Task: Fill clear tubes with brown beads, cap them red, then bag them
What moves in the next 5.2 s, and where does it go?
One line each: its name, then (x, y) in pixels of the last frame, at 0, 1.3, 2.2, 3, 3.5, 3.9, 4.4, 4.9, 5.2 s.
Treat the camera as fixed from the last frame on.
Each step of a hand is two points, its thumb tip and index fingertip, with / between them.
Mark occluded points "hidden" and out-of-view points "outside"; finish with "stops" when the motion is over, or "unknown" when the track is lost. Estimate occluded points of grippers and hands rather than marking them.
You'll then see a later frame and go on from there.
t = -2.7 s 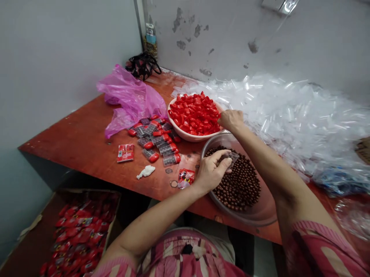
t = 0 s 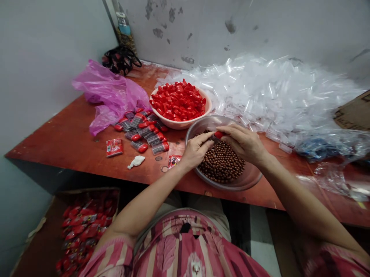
clear plastic tube: (212, 137) (210, 138) (211, 142) (137, 117) (139, 121) stops
red flip cap: (219, 134) (220, 132) (219, 139) (146, 119) stops
clear plastic tube: hidden hidden hidden hidden (257, 138) (233, 124) (204, 149) (215, 137) (217, 138)
left hand: (213, 142)/(218, 133) (212, 135)/(215, 130) (210, 142)/(215, 135) (147, 116)/(143, 106) (204, 133)/(207, 124) (205, 135)/(209, 133) (198, 133)/(203, 129) (212, 142)/(214, 130) (213, 143)/(218, 134)
right hand: (224, 137)/(216, 129) (231, 139)/(227, 129) (218, 134)/(210, 132) (254, 135)/(251, 131) (255, 141)/(255, 139) (233, 129)/(229, 121) (203, 154)/(196, 147) (218, 145)/(215, 130) (220, 145)/(216, 133)

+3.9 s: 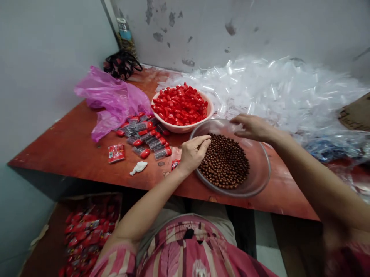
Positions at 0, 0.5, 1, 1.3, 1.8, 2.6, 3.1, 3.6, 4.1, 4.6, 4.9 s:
clear plastic tube: (237, 127) (207, 153) (220, 142) (221, 143) (221, 145) (214, 139) (215, 140) (215, 140) (219, 140) (218, 141) (215, 139)
left hand: (210, 140)/(213, 138) (203, 138)/(207, 134) (217, 147)/(218, 135) (217, 148)/(223, 139) (217, 149)/(223, 141) (212, 145)/(218, 132) (215, 144)/(217, 134) (212, 145)/(216, 136) (215, 144)/(217, 137) (216, 145)/(218, 141) (212, 143)/(214, 139)
right hand: (238, 133)/(233, 125) (207, 158)/(199, 151) (224, 151)/(220, 135) (226, 150)/(221, 138) (225, 152)/(229, 147) (220, 141)/(218, 135) (220, 143)/(222, 137) (219, 146)/(219, 140) (223, 138)/(222, 135) unknown

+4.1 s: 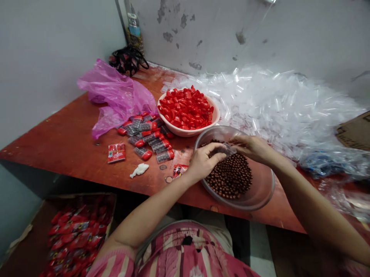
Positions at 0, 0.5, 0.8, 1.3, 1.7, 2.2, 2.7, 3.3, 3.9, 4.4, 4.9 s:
clear plastic tube: (227, 149) (226, 150) (223, 147) (217, 145) (221, 150) (226, 156) (223, 155) (227, 154) (220, 149) stops
red flip cap: hidden hidden hidden (226, 146) (230, 149) (235, 153) (230, 153) (231, 148) (216, 167) (216, 166) (223, 154)
left hand: (224, 153)/(224, 146) (224, 154)/(226, 151) (220, 152)/(222, 147) (221, 146)/(219, 141) (227, 151)/(223, 146) (227, 159)/(231, 152) (224, 159)/(229, 154) (227, 155)/(228, 148) (224, 149)/(222, 142) stops

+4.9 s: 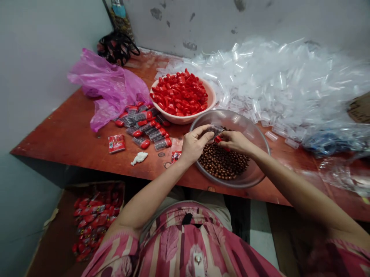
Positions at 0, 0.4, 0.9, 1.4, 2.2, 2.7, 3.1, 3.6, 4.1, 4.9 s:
clear plastic tube: (214, 132) (217, 135) (219, 138) (219, 142) (218, 140) (217, 141) (219, 136) (226, 142) (217, 140) (142, 117)
red flip cap: (219, 138) (226, 132) (227, 134) (227, 140) (225, 137) (223, 139) (231, 135) (234, 140) (225, 139) (150, 115)
left hand: (215, 133)/(215, 127) (216, 138)/(219, 133) (219, 142)/(223, 137) (221, 144)/(224, 138) (219, 141)/(222, 136) (219, 142)/(224, 139) (219, 136)/(220, 131) (223, 143)/(228, 138) (215, 139)/(221, 134) (150, 117)/(147, 108)
right hand: (219, 143)/(218, 140) (226, 141)/(224, 132) (230, 138)/(228, 124) (229, 145)/(226, 138) (227, 141)/(226, 135) (224, 141)/(221, 138) (246, 145)/(239, 130) (231, 138)/(225, 133) (223, 132)/(220, 135) (269, 135)/(266, 132)

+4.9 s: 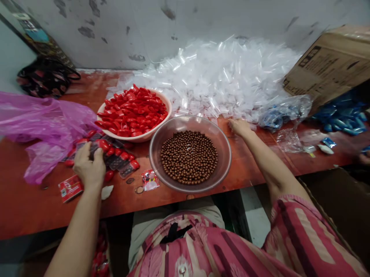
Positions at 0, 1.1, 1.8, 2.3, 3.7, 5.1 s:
clear plastic tube: (94, 150) (95, 159) stops
clear plastic tube: hidden (180, 150) (177, 147) (181, 148) (172, 144) (174, 145)
left hand: (102, 149)/(96, 139) (164, 147)/(167, 141) (173, 152)/(173, 137) (178, 153)/(182, 142) (169, 150)/(172, 141) (170, 150)/(175, 143)
right hand: (231, 126)/(229, 124) (182, 150)/(181, 151) (178, 158)/(172, 145) (186, 151)/(179, 146) unknown

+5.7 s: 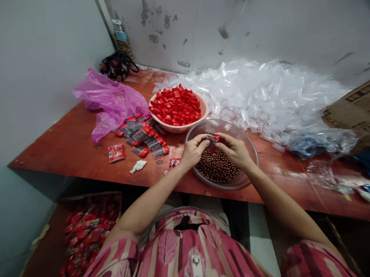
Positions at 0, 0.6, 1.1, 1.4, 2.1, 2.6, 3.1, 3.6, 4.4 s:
clear plastic tube: (211, 139) (212, 147) (211, 142) (214, 143) (208, 138) (210, 139) (215, 143) (208, 150) (208, 140)
red flip cap: (217, 139) (218, 146) (216, 138) (218, 137) (214, 161) (211, 154) (228, 133) (211, 144) (213, 134)
left hand: (209, 141)/(212, 137) (212, 149)/(217, 144) (211, 141)/(213, 135) (213, 145)/(215, 140) (207, 141)/(211, 136) (208, 140)/(210, 136) (212, 144)/(216, 139) (211, 150)/(218, 151) (211, 141)/(213, 137)
right hand: (217, 144)/(213, 134) (220, 149)/(217, 147) (224, 144)/(222, 128) (229, 142)/(225, 141) (212, 142)/(210, 139) (218, 155)/(218, 154) (226, 139)/(222, 134) (216, 149)/(215, 147) (214, 148)/(215, 127)

